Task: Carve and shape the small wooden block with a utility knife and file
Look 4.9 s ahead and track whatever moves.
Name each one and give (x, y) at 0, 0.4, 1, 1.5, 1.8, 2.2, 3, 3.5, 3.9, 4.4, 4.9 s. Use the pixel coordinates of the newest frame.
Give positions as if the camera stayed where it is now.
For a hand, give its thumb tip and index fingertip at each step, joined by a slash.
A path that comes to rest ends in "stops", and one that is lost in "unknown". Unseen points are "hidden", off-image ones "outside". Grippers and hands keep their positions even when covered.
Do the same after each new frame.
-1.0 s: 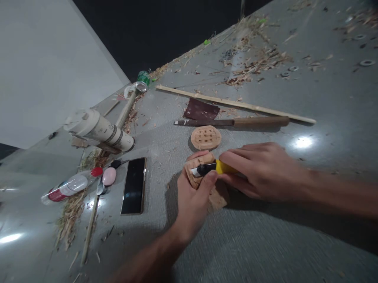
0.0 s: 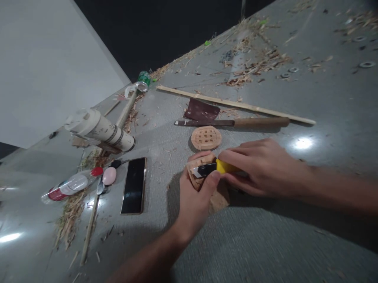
left hand: (218, 167)/(210, 154) (217, 167)/(209, 155) (213, 165)/(205, 155) (211, 164)/(203, 154) (209, 161)/(201, 155) (214, 164)/(203, 153) (212, 163)/(207, 155) (220, 172)/(206, 153) (223, 174)/(207, 153) (222, 173)/(207, 154) (215, 167)/(202, 153)
right hand: (220, 174)/(227, 169) (219, 173)/(228, 170) (215, 174)/(227, 175) (215, 174)/(227, 173) (212, 173)/(225, 171) (217, 172)/(225, 169) (214, 171)/(225, 170) (220, 173)/(230, 170) (223, 175)/(232, 173) (221, 175)/(232, 172) (218, 175)/(228, 174)

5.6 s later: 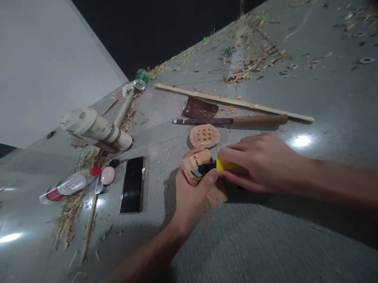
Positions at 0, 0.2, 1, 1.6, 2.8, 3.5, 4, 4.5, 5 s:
left hand: (217, 167)/(203, 152) (218, 168)/(203, 152) (220, 169)/(205, 151) (221, 170)/(207, 152) (221, 170)/(208, 154) (213, 165)/(203, 154) (219, 169)/(207, 154) (218, 169)/(209, 157) (213, 166)/(205, 155)
right hand: (218, 170)/(230, 167) (219, 171)/(231, 168) (220, 171)/(231, 169) (220, 172)/(231, 169) (221, 171)/(231, 168) (216, 174)/(224, 173) (220, 169)/(230, 166) (219, 173)/(230, 169) (215, 175)/(227, 171)

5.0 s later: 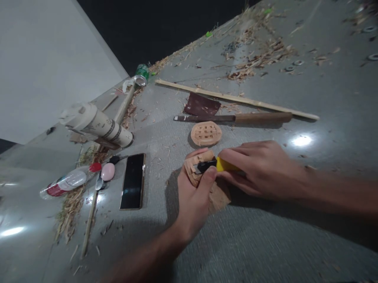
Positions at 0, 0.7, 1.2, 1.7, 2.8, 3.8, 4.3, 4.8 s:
yellow utility knife: (221, 164) (227, 161) (226, 162) (227, 162) (220, 164) (223, 160) (219, 161) (215, 156)
left hand: (215, 164)/(206, 153) (229, 170)/(217, 155) (227, 169)/(216, 153) (227, 168)/(216, 155) (212, 162)/(205, 152) (223, 166)/(213, 154) (215, 162)/(207, 152) (208, 158)/(207, 153)
right hand: (217, 173)/(228, 169) (227, 167)/(236, 163) (226, 168)/(234, 163) (227, 168)/(235, 164) (215, 171)/(229, 170) (222, 165)/(229, 161) (218, 166)/(224, 162) (212, 162)/(219, 159)

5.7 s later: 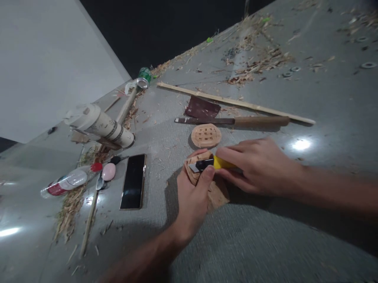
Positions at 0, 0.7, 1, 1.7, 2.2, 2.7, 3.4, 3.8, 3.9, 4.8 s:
left hand: (212, 163)/(205, 153) (208, 160)/(201, 151) (204, 158)/(201, 151) (212, 162)/(204, 152) (207, 158)/(201, 150) (215, 164)/(208, 154) (213, 161)/(205, 153) (213, 162)/(210, 157) (212, 161)/(210, 159) (217, 166)/(205, 152)
right hand: (215, 169)/(223, 165) (210, 170)/(222, 168) (207, 166)/(218, 164) (214, 168)/(222, 164) (212, 165)/(221, 160) (216, 169)/(223, 164) (214, 168)/(222, 163) (215, 167)/(222, 163) (215, 166)/(223, 161) (219, 171)/(228, 167)

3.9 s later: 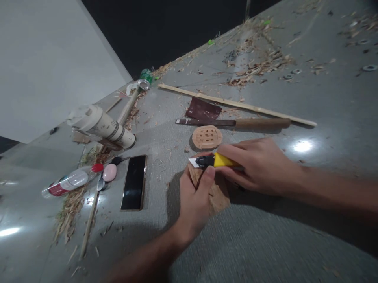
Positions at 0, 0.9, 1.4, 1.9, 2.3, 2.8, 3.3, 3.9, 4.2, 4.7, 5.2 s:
left hand: (213, 163)/(211, 161) (218, 168)/(206, 153) (212, 164)/(203, 154) (213, 167)/(201, 153) (215, 168)/(202, 152) (212, 164)/(199, 152) (206, 160)/(200, 152) (217, 169)/(205, 153) (217, 169)/(209, 156) (211, 166)/(204, 155) (208, 162)/(204, 155)
right hand: (216, 167)/(223, 163) (220, 173)/(229, 169) (215, 172)/(227, 170) (217, 170)/(227, 166) (218, 171)/(227, 167) (215, 172)/(228, 168) (209, 167)/(219, 164) (219, 170)/(228, 165) (221, 170)/(230, 165) (216, 171)/(229, 169) (212, 169)/(224, 167)

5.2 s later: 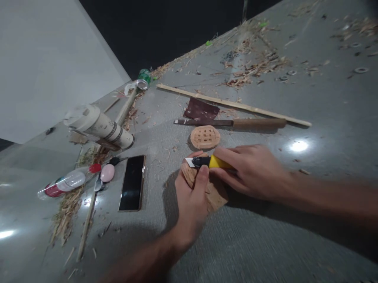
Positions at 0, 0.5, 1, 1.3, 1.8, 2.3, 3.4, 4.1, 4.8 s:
left hand: (206, 162)/(202, 155) (210, 166)/(200, 153) (215, 168)/(202, 153) (214, 168)/(204, 155) (209, 164)/(200, 154) (206, 163)/(197, 153) (210, 164)/(199, 151) (216, 169)/(204, 152) (212, 166)/(206, 155)
right hand: (210, 168)/(222, 166) (216, 169)/(224, 165) (216, 171)/(224, 167) (216, 172)/(226, 167) (211, 172)/(222, 167) (211, 171)/(224, 169) (215, 167)/(223, 162) (219, 170)/(227, 166) (215, 171)/(224, 166)

